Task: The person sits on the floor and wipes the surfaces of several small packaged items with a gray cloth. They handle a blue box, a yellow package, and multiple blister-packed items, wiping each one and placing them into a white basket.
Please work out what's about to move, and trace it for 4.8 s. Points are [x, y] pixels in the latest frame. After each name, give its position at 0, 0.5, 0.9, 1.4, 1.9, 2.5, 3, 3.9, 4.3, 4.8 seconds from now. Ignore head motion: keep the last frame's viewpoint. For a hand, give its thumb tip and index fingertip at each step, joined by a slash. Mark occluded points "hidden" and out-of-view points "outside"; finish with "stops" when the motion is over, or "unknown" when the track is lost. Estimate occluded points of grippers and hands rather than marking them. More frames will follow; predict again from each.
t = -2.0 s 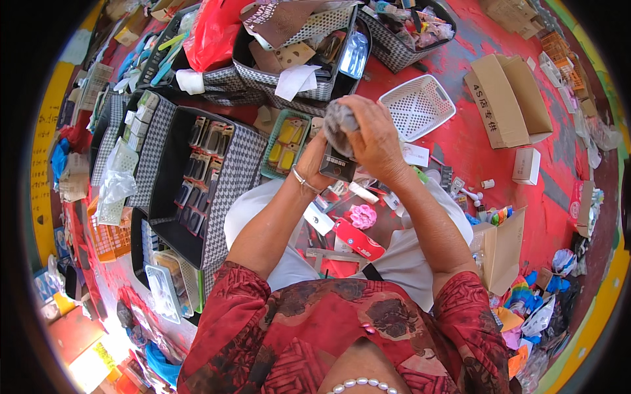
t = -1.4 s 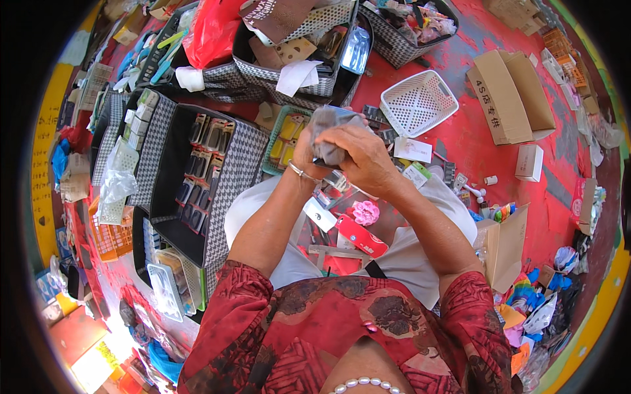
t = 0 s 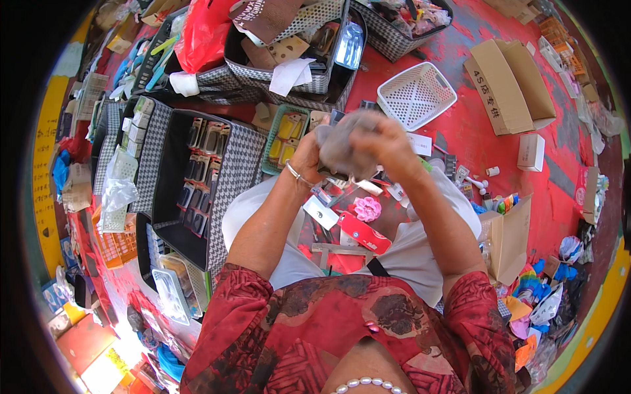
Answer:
gray cloth: [347, 144] [346, 131] [401, 88] [336, 184] [362, 148] [364, 168] [400, 106] [407, 114] [394, 114] [408, 100]
pink blister pack with black back: [333, 163] [342, 165] [346, 149] [323, 132] [330, 129] [328, 132] [342, 148] [344, 124] stops
left hand: [323, 116]/[348, 124] [335, 120]/[357, 121] [334, 118]/[369, 125] [306, 110]/[339, 111] [310, 107]/[342, 105] [321, 115]/[342, 115] [340, 129]/[358, 126] [348, 129]/[354, 128] [341, 128]/[349, 121] [345, 129]/[354, 123]
right hand: [359, 132]/[351, 124] [357, 120]/[355, 103] [400, 82]/[409, 72] [349, 186]/[335, 171] [367, 148]/[361, 134] [369, 156]/[357, 135] [402, 103]/[403, 85] [408, 88]/[407, 88] [399, 105]/[395, 90] [422, 90]/[410, 74]

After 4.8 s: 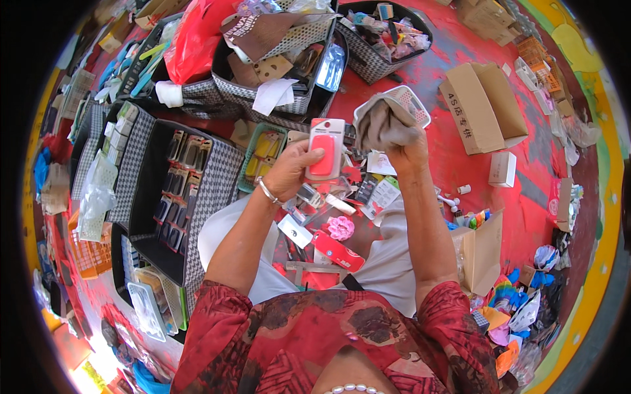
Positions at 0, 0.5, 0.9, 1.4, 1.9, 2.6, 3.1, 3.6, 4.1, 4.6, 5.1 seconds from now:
gray cloth: [385, 124] [392, 112] [391, 117] [374, 138] [396, 140] [403, 148] [397, 175] [402, 166] [407, 170] [413, 165] [405, 166]
pink blister pack with black back: [324, 149] [330, 157] [326, 154] [142, 230] [227, 350] [245, 343] [238, 326] hidden hidden hidden hidden
left hand: [324, 151]/[332, 145] [332, 161]/[339, 153] [329, 163]/[333, 153] [147, 246]/[145, 222] [224, 351]/[221, 347] [242, 348]/[242, 345] [232, 321]/[235, 325] [237, 325]/[239, 337] [239, 325]/[236, 331] [240, 320]/[234, 321] [280, 307]/[280, 302]
right hand: [398, 115]/[388, 99] [394, 109]/[401, 100] [388, 115]/[391, 105] [378, 124]/[365, 123] [401, 134]/[393, 131] [407, 144]/[401, 142] [392, 164]/[393, 165] [403, 156]/[400, 154] [406, 158]/[402, 157] [413, 156]/[409, 154] [405, 156]/[399, 154]

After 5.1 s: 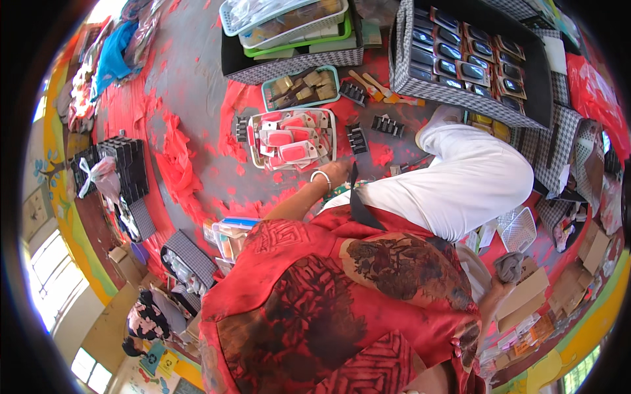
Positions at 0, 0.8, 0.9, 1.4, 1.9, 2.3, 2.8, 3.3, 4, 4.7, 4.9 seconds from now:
gray cloth: [510, 267] [495, 261] [495, 260] [487, 255] [490, 246] [492, 242] [490, 242] [492, 247] stops
pink blister pack with black back: [387, 125] [397, 124] [402, 121] [394, 125] [377, 141] [365, 137] [305, 109] [330, 117] [330, 115] hidden hidden
left hand: [343, 171]/[345, 168] [374, 143]/[375, 134] [376, 140]/[378, 132] [367, 124]/[367, 113] [346, 143]/[347, 142] [346, 131]/[339, 122] [296, 118]/[289, 99] [326, 118]/[304, 113] [320, 125]/[324, 109] [327, 133]/[330, 117] [327, 135]/[326, 107]
right hand: [517, 267]/[517, 261] [506, 263]/[503, 254] [506, 260]/[502, 253] [499, 256]/[496, 249] [501, 245]/[498, 240] [507, 242]/[500, 231] [503, 241]/[499, 232] [503, 248]/[501, 238] stops

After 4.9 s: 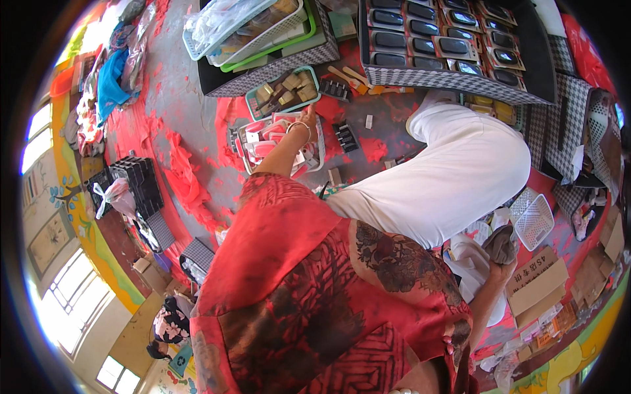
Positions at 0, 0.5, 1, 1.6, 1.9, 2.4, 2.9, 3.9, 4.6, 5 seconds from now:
gray cloth: [500, 244] [498, 253] [497, 255] [496, 257] [494, 256] [499, 247] [501, 245] [497, 246] [495, 255] [494, 252]
pink blister pack with black back: [345, 137] [345, 137] [341, 135] [351, 132] [345, 130] [302, 150] [302, 144] hidden hidden hidden
left hand: [314, 137]/[310, 108] [360, 159]/[351, 144] [357, 155]/[350, 137] [362, 160]/[361, 142] [358, 144]/[350, 139] [312, 165]/[304, 160] [311, 158]/[301, 144] [305, 124]/[296, 121] [347, 101]/[345, 99] [331, 91]/[332, 88]
right hand: [513, 244]/[508, 232] [511, 251]/[505, 242] [507, 249]/[502, 241] [507, 252]/[502, 245] [507, 253]/[502, 245] [511, 248]/[507, 236] [511, 244]/[509, 233] [508, 245]/[503, 234] [510, 255]/[502, 243] [510, 251]/[502, 240]

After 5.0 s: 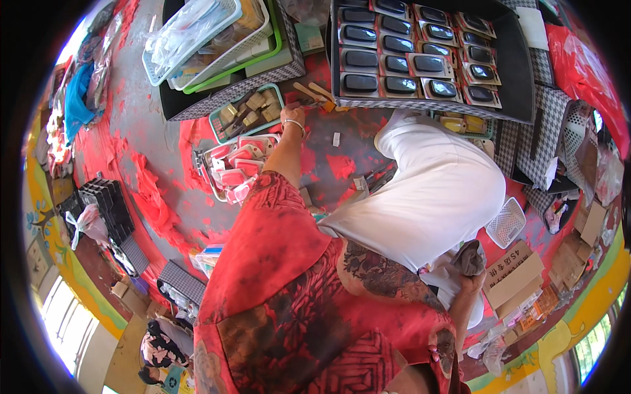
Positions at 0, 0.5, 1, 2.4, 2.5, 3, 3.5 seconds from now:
pink blister pack with black back: [293, 106] [325, 114] [344, 131] [229, 180] [230, 180] [230, 173] hidden
left hand: [296, 106]/[298, 103] [310, 124]/[314, 103] [339, 144]/[332, 138] [232, 176]/[234, 172] [233, 175]/[234, 170] [250, 170]/[241, 170] [247, 154]/[237, 149]
right hand: [483, 256]/[475, 246] [480, 258]/[471, 249] [487, 252]/[481, 245] [485, 253]/[485, 242] [483, 254]/[482, 244] [482, 257]/[481, 245] [486, 258]/[487, 249]

